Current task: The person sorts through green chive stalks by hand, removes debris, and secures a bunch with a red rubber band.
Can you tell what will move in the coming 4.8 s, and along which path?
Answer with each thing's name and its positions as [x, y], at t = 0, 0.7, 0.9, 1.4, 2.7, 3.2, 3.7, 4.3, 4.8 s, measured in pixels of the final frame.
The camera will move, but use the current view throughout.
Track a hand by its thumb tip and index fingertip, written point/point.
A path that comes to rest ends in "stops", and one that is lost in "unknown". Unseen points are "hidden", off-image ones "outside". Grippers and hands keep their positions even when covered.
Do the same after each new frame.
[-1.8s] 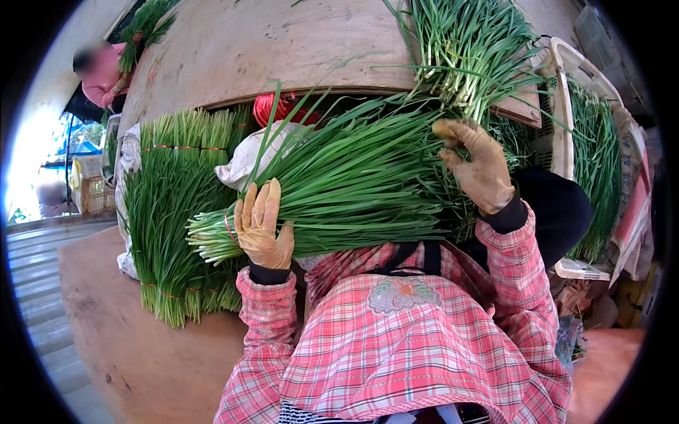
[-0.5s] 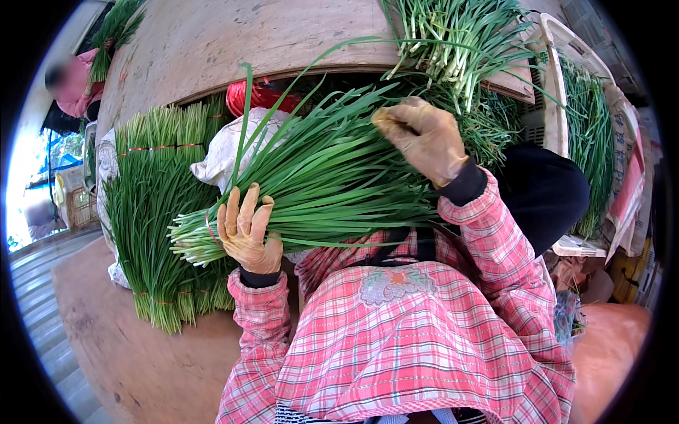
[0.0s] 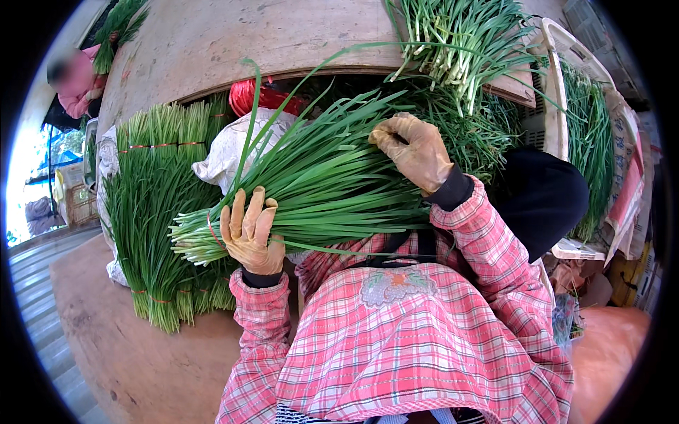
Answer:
left hand: [269, 217]/[273, 206] [270, 217]/[273, 206] [272, 218]/[273, 207] [272, 218]/[264, 189] [272, 225]/[277, 191] [267, 226]/[275, 193] [270, 226]/[280, 194] [265, 213]/[263, 187] [267, 225]/[276, 188]
right hand: [373, 139]/[375, 135] [378, 104]/[381, 83] [364, 99]/[364, 99] [382, 240]/[378, 235] [382, 114]/[380, 106] [407, 172]/[406, 167] [369, 145]/[373, 142] [401, 180]/[399, 167] [460, 177]/[455, 160]

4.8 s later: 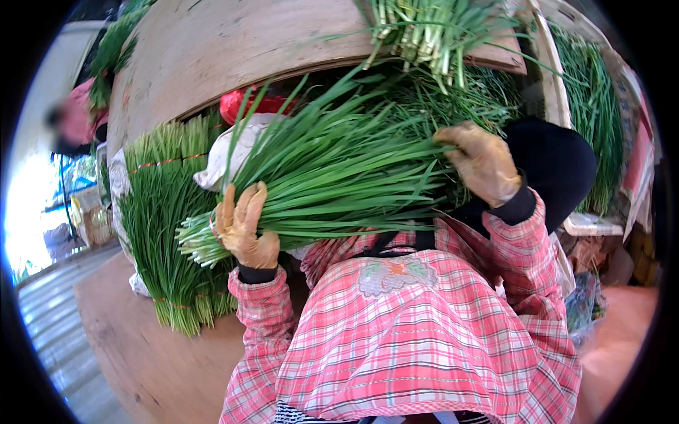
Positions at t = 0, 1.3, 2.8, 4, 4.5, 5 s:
bunch of green chives with red rubber band: [310, 185] [253, 225] [286, 166] [296, 169] [320, 159] [328, 157]
left hand: [263, 224]/[264, 188] [265, 236]/[239, 212] [328, 179]/[273, 144] [345, 180]/[293, 136] [357, 187]/[293, 138] [355, 185]/[297, 135]
right hand: [450, 157]/[442, 139] [308, 236]/[279, 208] [276, 174]/[271, 141] [306, 166]/[254, 112] [350, 77]/[328, 40] [310, 20]/[317, 3]

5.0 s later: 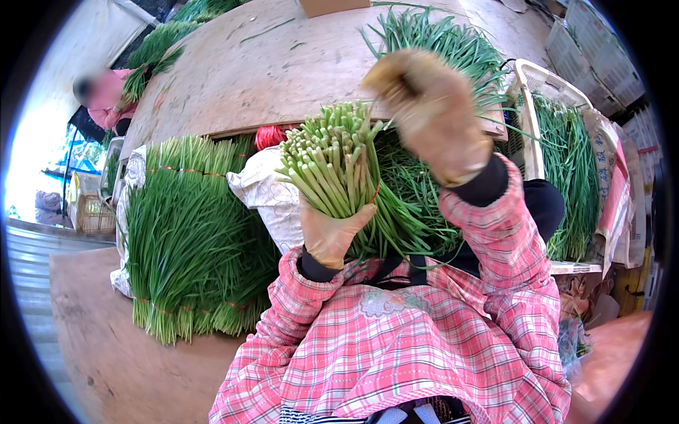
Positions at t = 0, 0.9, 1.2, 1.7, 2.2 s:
bunch of green chives with red rubber band: [355, 185] [339, 188] [341, 190] [330, 189] [276, 173]
left hand: [373, 209]/[335, 165] [363, 204]/[327, 167] [351, 202]/[320, 169] [334, 198]/[309, 172] [244, 192]/[245, 156]
right hand: [382, 85]/[386, 77] [343, 155]/[351, 143] [426, 132]/[426, 127] [358, 172]/[359, 140] [350, 222]/[353, 154]

